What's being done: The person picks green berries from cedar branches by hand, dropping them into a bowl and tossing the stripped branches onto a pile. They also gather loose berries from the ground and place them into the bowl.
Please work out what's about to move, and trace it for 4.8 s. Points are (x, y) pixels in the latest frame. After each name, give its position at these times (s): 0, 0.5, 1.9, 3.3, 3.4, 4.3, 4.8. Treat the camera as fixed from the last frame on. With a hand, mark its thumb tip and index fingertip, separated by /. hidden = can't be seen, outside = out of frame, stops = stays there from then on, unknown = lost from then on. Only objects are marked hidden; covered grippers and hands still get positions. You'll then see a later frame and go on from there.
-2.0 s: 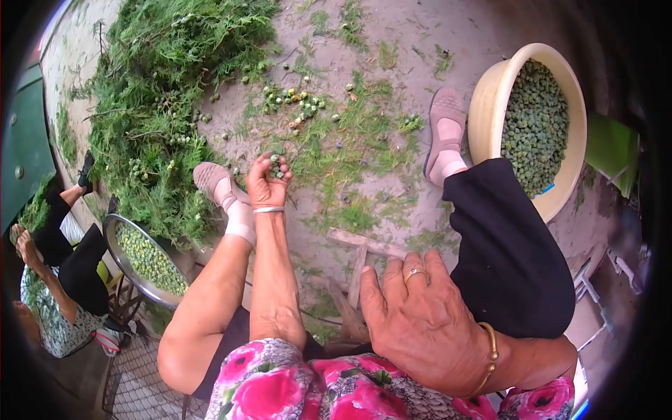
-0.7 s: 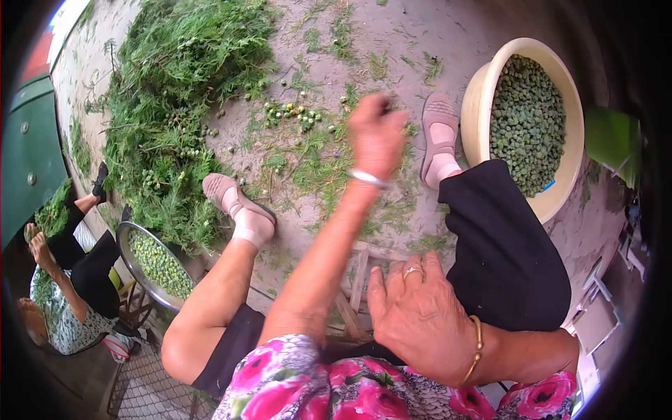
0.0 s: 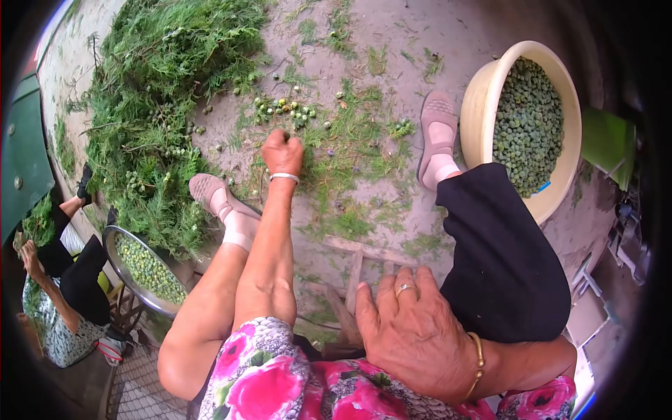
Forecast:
few blue-green berries: (298, 119) (298, 119) (347, 153) (324, 142) (323, 141) (455, 120) hidden
left hand: (290, 138)/(288, 138) (297, 132)/(289, 134) (348, 157)/(352, 140) (324, 125)/(321, 121) (327, 124)/(325, 120) (484, 129)/(476, 111) (395, 129)/(392, 128)
right hand: (381, 324)/(371, 288) (380, 323)/(371, 284) (408, 313)/(416, 315) (401, 314)/(408, 298) (404, 326)/(411, 310) (414, 339)/(423, 328) (437, 321)/(440, 293)

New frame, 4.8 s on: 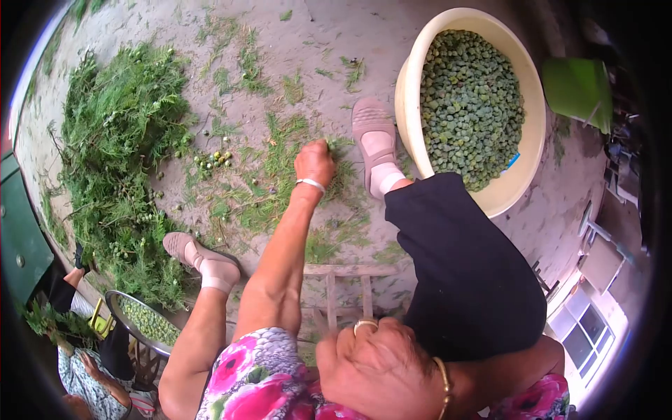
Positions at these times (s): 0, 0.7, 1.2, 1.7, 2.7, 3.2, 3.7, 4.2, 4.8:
left hand: (327, 152)/(323, 151) outside/(192, 418) outside/(208, 418) outside (192, 374)/(218, 360) (156, 340)/(185, 330) (320, 172)/(339, 172) (213, 203)/(210, 199) (202, 177)/(197, 180)
right hand: (346, 359)/(342, 334) outside/(126, 379) outside/(191, 410) outside/(166, 405) unknown

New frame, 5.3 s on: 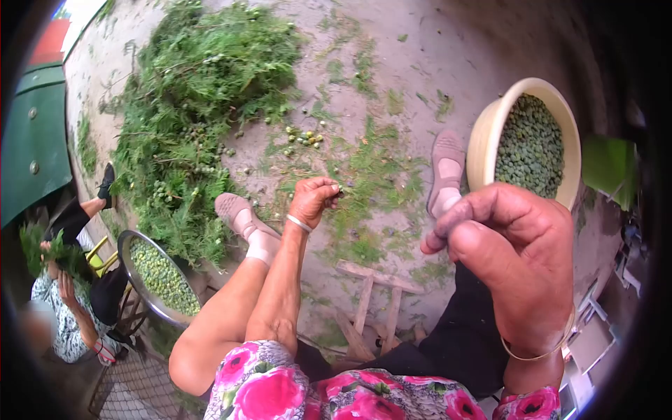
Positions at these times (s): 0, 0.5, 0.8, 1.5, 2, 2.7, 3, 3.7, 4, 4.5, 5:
tiny cedar sprig: (339, 190) (433, 220) (451, 221) (437, 261) hidden hidden hidden hidden hidden hidden hidden
leafy cedar sprig: hidden hidden hidden hidden hidden (406, 216) (423, 202) (394, 88) stops
few plucked green berries: hidden hidden hidden hidden hidden hidden hidden (497, 208) (469, 226) (469, 211) (462, 235)
left hand: (333, 186)/(335, 185) (429, 202)/(438, 203) (352, 207)/(351, 203) (342, 190)/(345, 188) (333, 172)/(328, 170) (413, 166)/(424, 178) (426, 177)/(430, 178) (361, 153)/(352, 138) (292, 156)/(283, 149) (300, 155)/(302, 147) (327, 139)/(306, 124)
right hand: (456, 235)/(450, 228) (461, 240)/(457, 216) (478, 230)/(463, 191) (459, 242)/(442, 219) (466, 237)/(452, 213) (435, 239)/(442, 190) (479, 217)/(489, 206) (515, 175)/(498, 187) (480, 186)/(462, 212) (489, 171)/(460, 190) (476, 193)/(455, 218)

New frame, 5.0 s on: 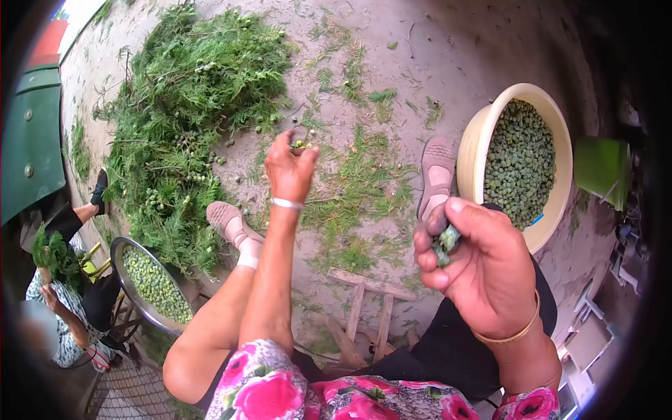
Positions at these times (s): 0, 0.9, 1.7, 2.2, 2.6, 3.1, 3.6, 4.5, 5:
handful of yellow-green berries: (300, 145) (297, 153) (432, 294) (596, 246) (587, 229) (579, 232) (557, 260) (565, 256) (537, 253)
few plucked green berries: (445, 245) (449, 246) (468, 230) hidden hidden hidden hidden hidden hidden
left hand: (315, 148)/(294, 134) (297, 156)/(292, 148) (368, 259)/(400, 196) (598, 286)/(604, 262) (627, 288)/(635, 264) (590, 232)/(596, 225) (543, 247)/(537, 231) (502, 293)/(534, 280) (488, 243)/(501, 246)
right hand: (459, 202)/(438, 228) (456, 201)/(435, 230) (481, 187)/(458, 199) (551, 157)/(531, 164) (586, 163)/(586, 163) (576, 166)/(574, 167) (569, 165)/(535, 177) (562, 177)/(548, 180) (530, 182)/(514, 179)

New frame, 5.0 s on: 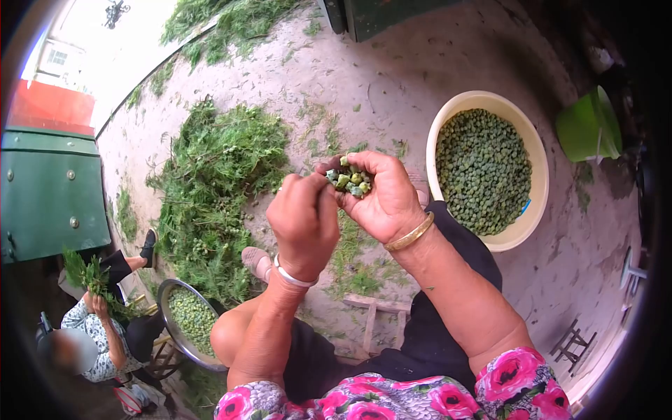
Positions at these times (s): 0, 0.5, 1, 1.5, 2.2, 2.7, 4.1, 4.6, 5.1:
left hand: (324, 183)/(323, 180) (339, 226)/(329, 221) (340, 202)/(328, 219) (359, 276)/(361, 271) (301, 251)/(296, 250) (300, 246)/(298, 247) (266, 250)/(259, 251) (263, 228)/(260, 226) (269, 209)/(278, 194)
right hand: (354, 155)/(335, 157) (362, 147)/(343, 152) (362, 149)/(343, 156) (512, 130)/(525, 127) (363, 156)/(377, 150) (337, 170)/(354, 168) (310, 191)/(337, 183) (301, 194)/(334, 189) (320, 199)/(321, 191)

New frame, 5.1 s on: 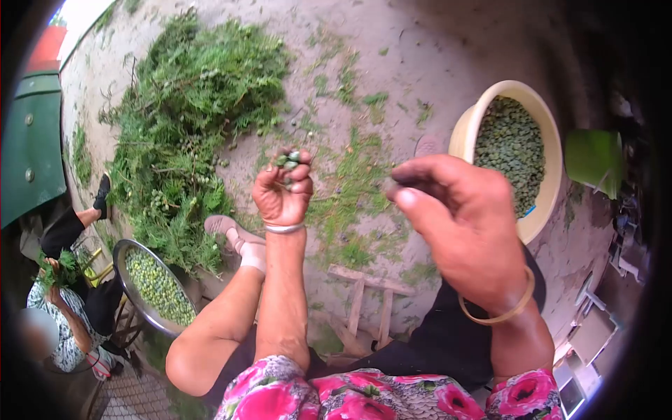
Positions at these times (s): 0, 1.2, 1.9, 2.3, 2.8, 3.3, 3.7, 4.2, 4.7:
handful of green berries with stems: (289, 162) (456, 206) (411, 208) (448, 206) (408, 206) (378, 215) (355, 221) (322, 229) hidden
left hand: (267, 170)/(284, 148) (346, 143)/(475, 144) (308, 144)/(419, 152) (446, 207)/(434, 189) (365, 167)/(422, 163) (315, 168)/(382, 171) (379, 213)/(383, 203) (289, 185)/(335, 204) (597, 216)/(588, 174)
right hand: (409, 197)/(402, 179) (484, 214)/(492, 202) (464, 189)/(456, 188) (471, 175)/(465, 179) (526, 166)/(515, 169) (392, 225)/(408, 221) (397, 196)/(394, 202) (424, 206)/(428, 218) (395, 284)/(404, 263)

